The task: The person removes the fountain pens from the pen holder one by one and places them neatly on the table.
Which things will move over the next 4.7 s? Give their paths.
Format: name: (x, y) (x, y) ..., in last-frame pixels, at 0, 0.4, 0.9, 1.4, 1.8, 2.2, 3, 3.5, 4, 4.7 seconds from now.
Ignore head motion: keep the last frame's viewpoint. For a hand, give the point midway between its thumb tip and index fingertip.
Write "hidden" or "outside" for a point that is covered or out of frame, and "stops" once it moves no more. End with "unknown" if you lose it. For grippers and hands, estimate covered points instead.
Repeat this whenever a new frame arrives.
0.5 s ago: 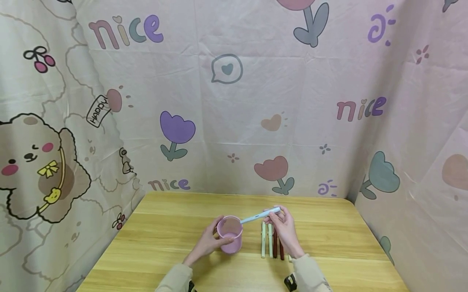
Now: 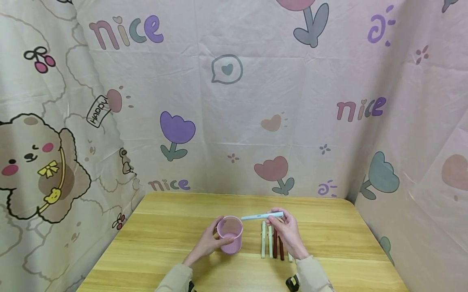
light blue fountain pen: (263, 217) (266, 216) (274, 214) (284, 215) (290, 215) (292, 214) (297, 216) (303, 218) (308, 224) (313, 231)
right hand: (266, 216) (270, 216) (279, 216) (289, 215) (295, 214) (295, 213) (297, 211) (301, 211) (305, 216) (309, 225)

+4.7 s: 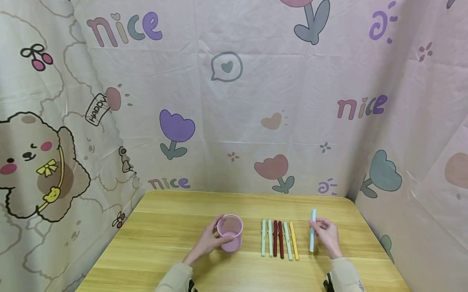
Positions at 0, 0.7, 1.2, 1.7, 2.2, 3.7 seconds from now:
light blue fountain pen: (313, 230) (314, 236) (314, 239) (314, 241) (314, 244) (303, 242)
right hand: (309, 224) (308, 230) (308, 235) (307, 237) (307, 239) (299, 239)

